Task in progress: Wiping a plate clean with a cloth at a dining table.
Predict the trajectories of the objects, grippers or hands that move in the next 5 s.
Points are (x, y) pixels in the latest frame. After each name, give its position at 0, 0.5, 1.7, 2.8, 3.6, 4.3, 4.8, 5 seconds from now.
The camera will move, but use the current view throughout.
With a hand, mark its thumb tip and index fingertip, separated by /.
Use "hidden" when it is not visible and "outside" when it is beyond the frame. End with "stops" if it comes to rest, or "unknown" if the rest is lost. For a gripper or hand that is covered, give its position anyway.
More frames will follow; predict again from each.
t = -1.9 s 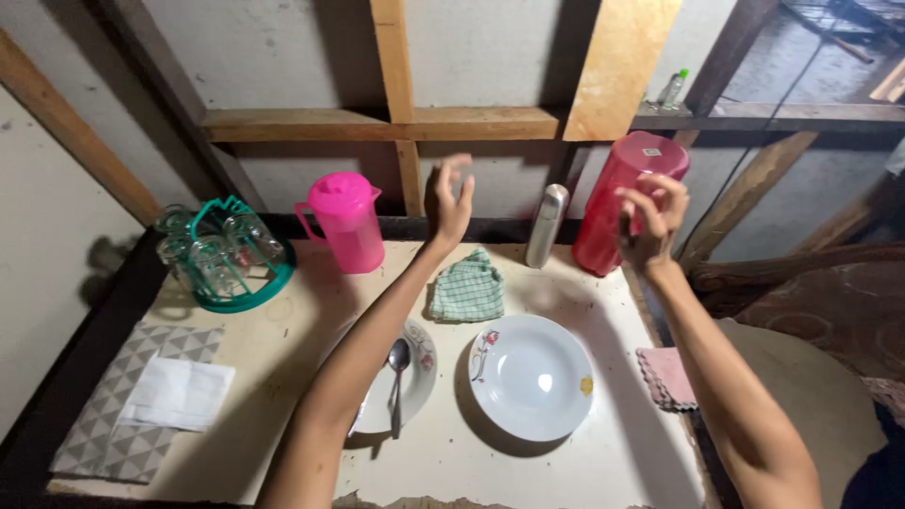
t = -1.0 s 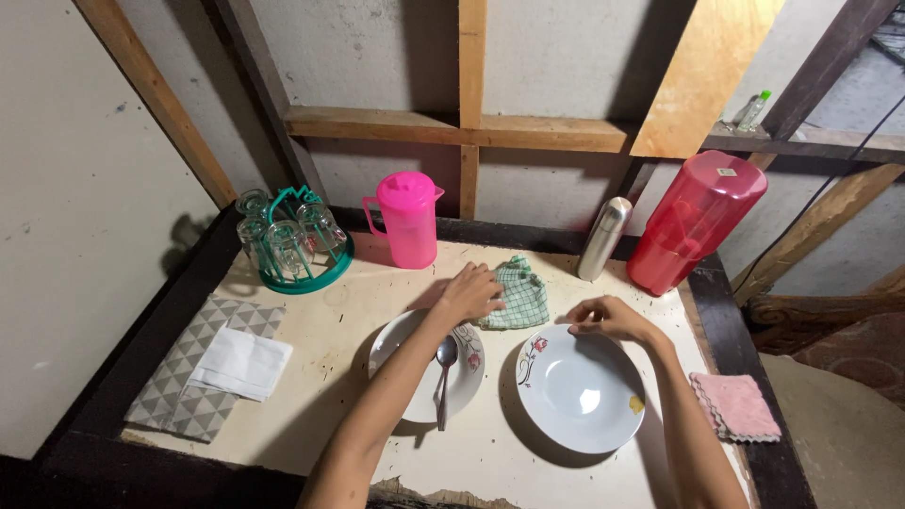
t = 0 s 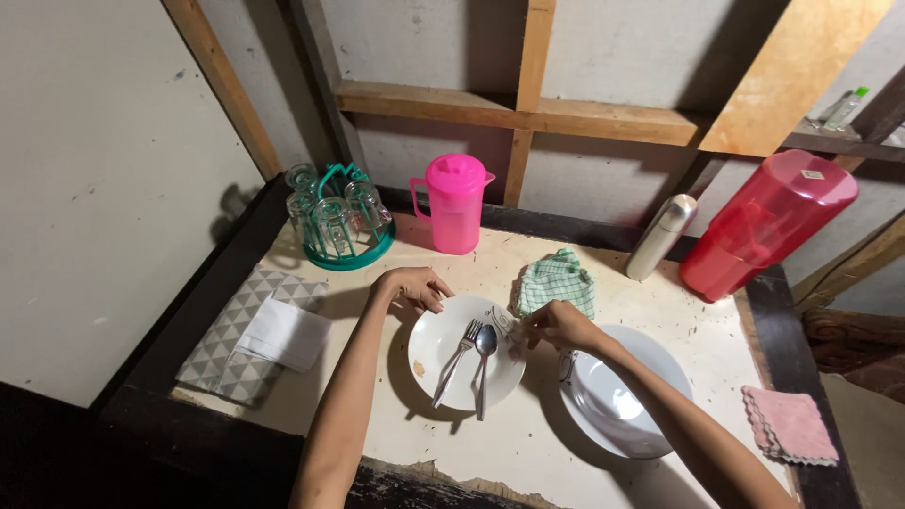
green checkered cloth: (556, 284) (556, 284) (576, 281) (608, 360) (596, 382) (625, 341) (600, 361) (598, 361)
white bowl with fork and spoon: (467, 352) (451, 353) (440, 349) stops
left hand: (442, 316)/(451, 298) (428, 315)/(436, 299) (474, 240)/(473, 232) (564, 364)/(569, 339) (561, 362)/(571, 336) (567, 366)/(575, 335) (563, 364)/(564, 344) (563, 363)/(564, 340)
right hand: (524, 334)/(523, 334) (504, 338)/(500, 335) (590, 273)/(593, 271) (628, 347)/(622, 333) (590, 415)/(581, 366) (599, 363)/(618, 319) (578, 391)/(589, 340) (579, 392)/(586, 343)

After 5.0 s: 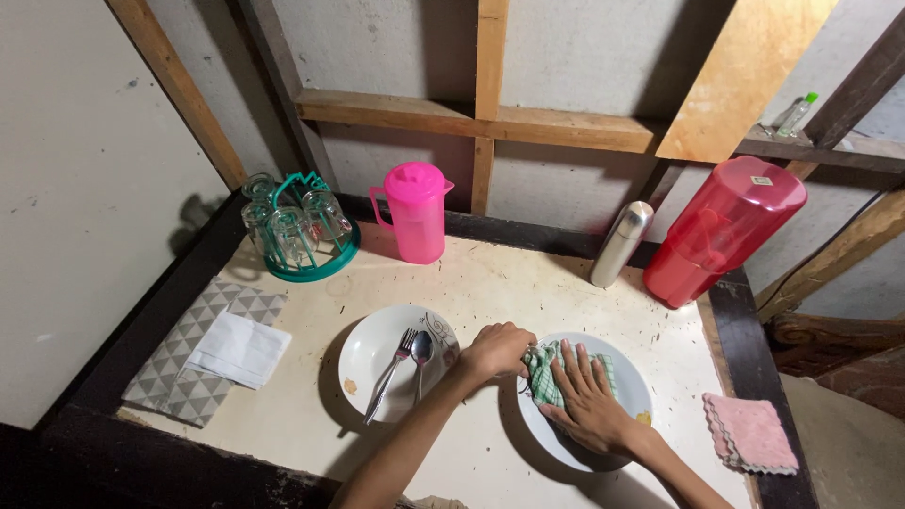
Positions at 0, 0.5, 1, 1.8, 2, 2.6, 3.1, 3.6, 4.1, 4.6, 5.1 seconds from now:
green checkered cloth: (563, 375) (584, 357) (562, 380) (589, 369) (574, 381) (589, 358) (570, 386) (594, 360) (582, 381) (597, 371) (591, 374)
left hand: (525, 378)/(527, 354) (527, 380)/(523, 357) (525, 380)/(524, 361) (528, 385)/(524, 361) (528, 383)/(521, 362) (530, 383)/(520, 365) (529, 382)/(528, 361) (529, 381)/(531, 349) (528, 378)/(529, 348) (529, 378)/(530, 348) (530, 377)/(542, 338)
right hand: (544, 407)/(550, 356) (559, 388)/(579, 334) (544, 414)/(551, 362) (559, 400)/(579, 348) (552, 414)/(564, 359) (562, 392)/(581, 338) (548, 420)/(558, 366) (567, 390)/(591, 336) (556, 413)/(567, 364) (568, 396)/(587, 350) (562, 401)/(576, 354)

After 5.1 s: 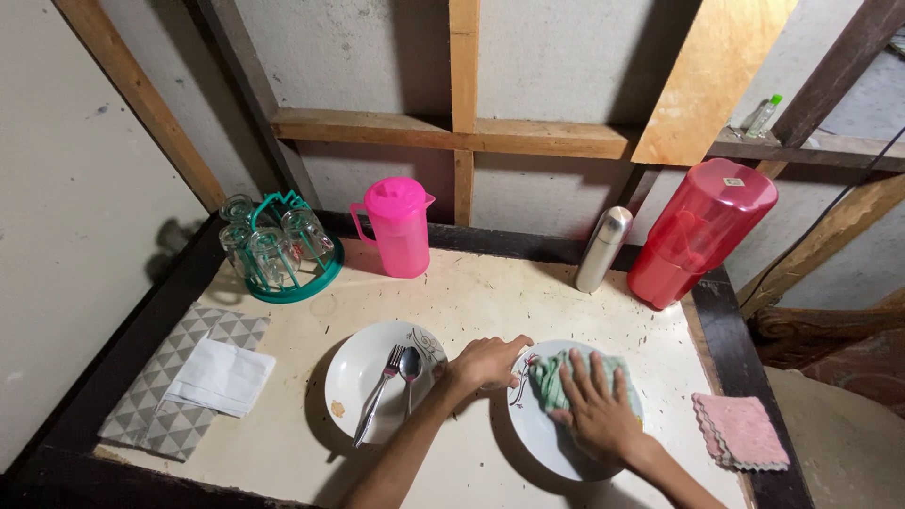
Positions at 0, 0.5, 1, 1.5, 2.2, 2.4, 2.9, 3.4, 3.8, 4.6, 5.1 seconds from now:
green checkered cloth: (577, 379) (589, 389) (578, 363) (573, 397) (578, 360) (583, 369) (569, 404) (579, 359) (593, 390) (580, 356) (563, 383)
white floral plate: (575, 409) (575, 409) (574, 402) (573, 402) (570, 395) (570, 395) (570, 395) (569, 394) (569, 392) (569, 381) (569, 382)
left hand: (517, 385)/(527, 345) (517, 387)/(525, 351) (514, 390)/(523, 336) (524, 374)/(538, 332) (514, 387)/(524, 346) (517, 387)/(524, 345) (517, 388)/(520, 345) (516, 395)/(521, 340) (516, 395)/(520, 339) (509, 401)/(511, 363) (505, 400)/(509, 364)
right hand: (550, 408)/(561, 360) (560, 416)/(571, 370) (565, 392)/(568, 347) (553, 430)/(556, 381) (568, 391)/(572, 346) (571, 401)/(576, 356) (555, 434)/(558, 391) (569, 394)/(574, 346) (566, 417)/(578, 374) (565, 389)/(572, 344) (550, 410)/(549, 369)

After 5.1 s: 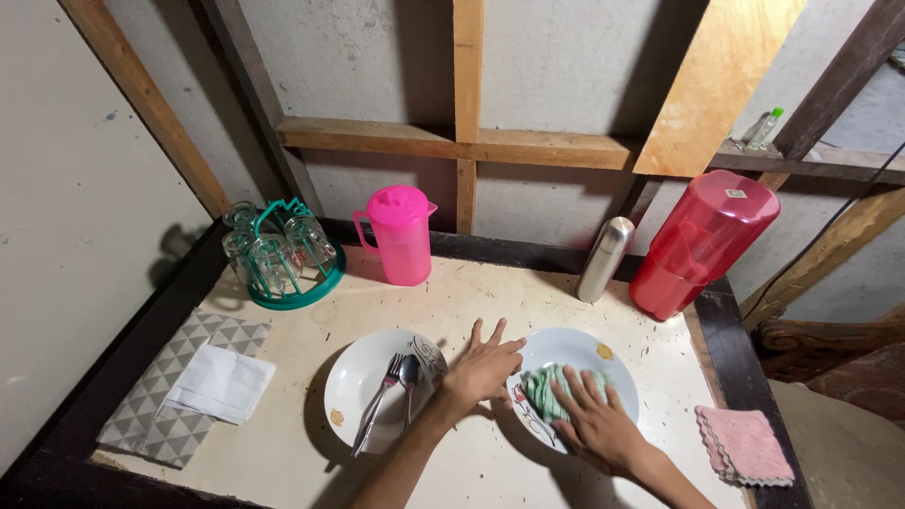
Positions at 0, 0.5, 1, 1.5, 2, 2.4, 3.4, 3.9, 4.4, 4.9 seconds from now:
green checkered cloth: (566, 393) (594, 370) (594, 397) (576, 348) (588, 369) (574, 401) (567, 396) (583, 348) (571, 396) (583, 353)
white floral plate: (571, 392) (572, 386) (570, 386) (570, 389) (571, 388) (571, 389) (568, 379) stops
right hand: (552, 421)/(551, 378) (570, 393)/(551, 357) (589, 436)/(546, 409) (575, 379)/(572, 337) (567, 402)/(564, 359) (569, 431)/(551, 397) (561, 424)/(544, 395) (579, 374)/(582, 332) (566, 428)/(550, 394) (572, 383)/(566, 343)

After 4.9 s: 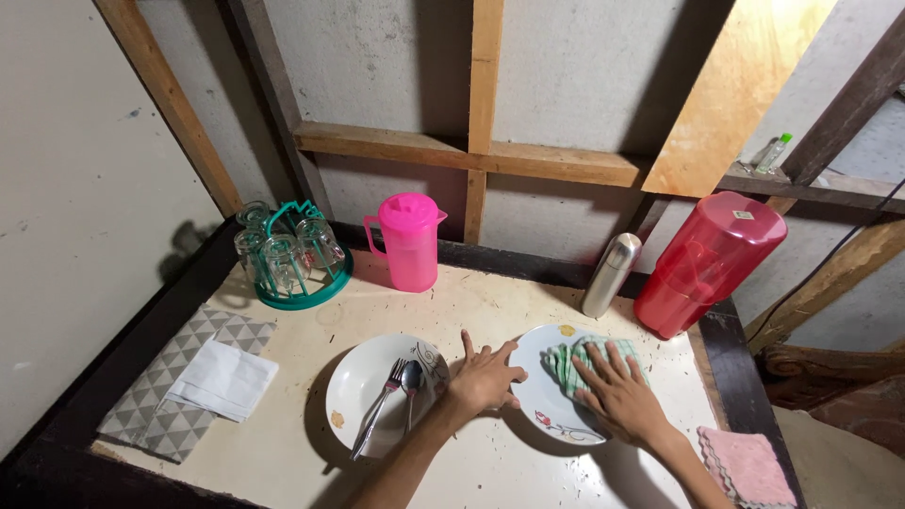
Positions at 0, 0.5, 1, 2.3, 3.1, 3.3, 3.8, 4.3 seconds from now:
green checkered cloth: (590, 365) (591, 387) (588, 372) (591, 363) (565, 375) (586, 365) (578, 405) (592, 363)
right hand: (577, 395)/(573, 354) (572, 415)/(570, 377) (577, 397)/(577, 358) (583, 391)/(583, 354) (564, 400)/(555, 367) (575, 393)/(572, 356) (569, 429)/(559, 400) (581, 391)/(582, 354)

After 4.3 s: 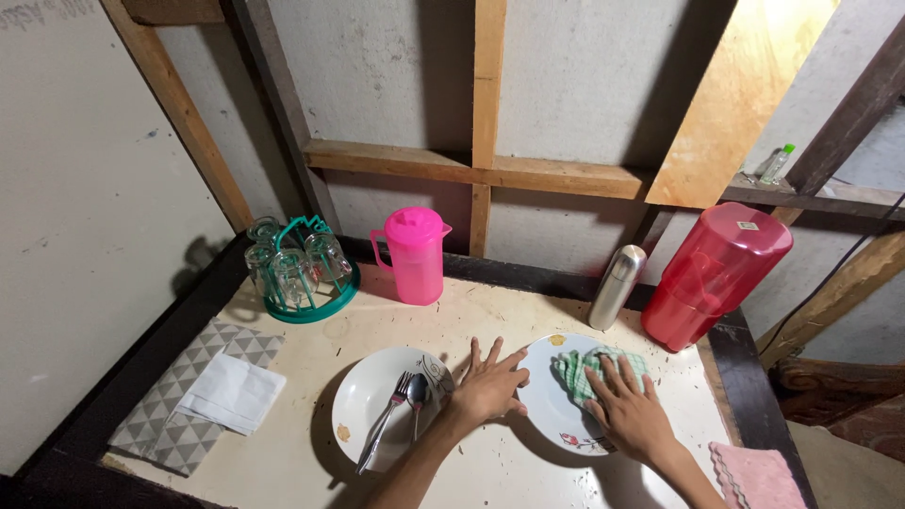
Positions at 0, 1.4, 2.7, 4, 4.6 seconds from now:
green checkered cloth: (597, 375) (585, 410) (576, 400) (598, 362) (605, 385)
right hand: (587, 403)/(587, 366) (572, 442)/(567, 408) (570, 431)/(563, 394) (587, 393)/(589, 354) (587, 420)/(586, 380)

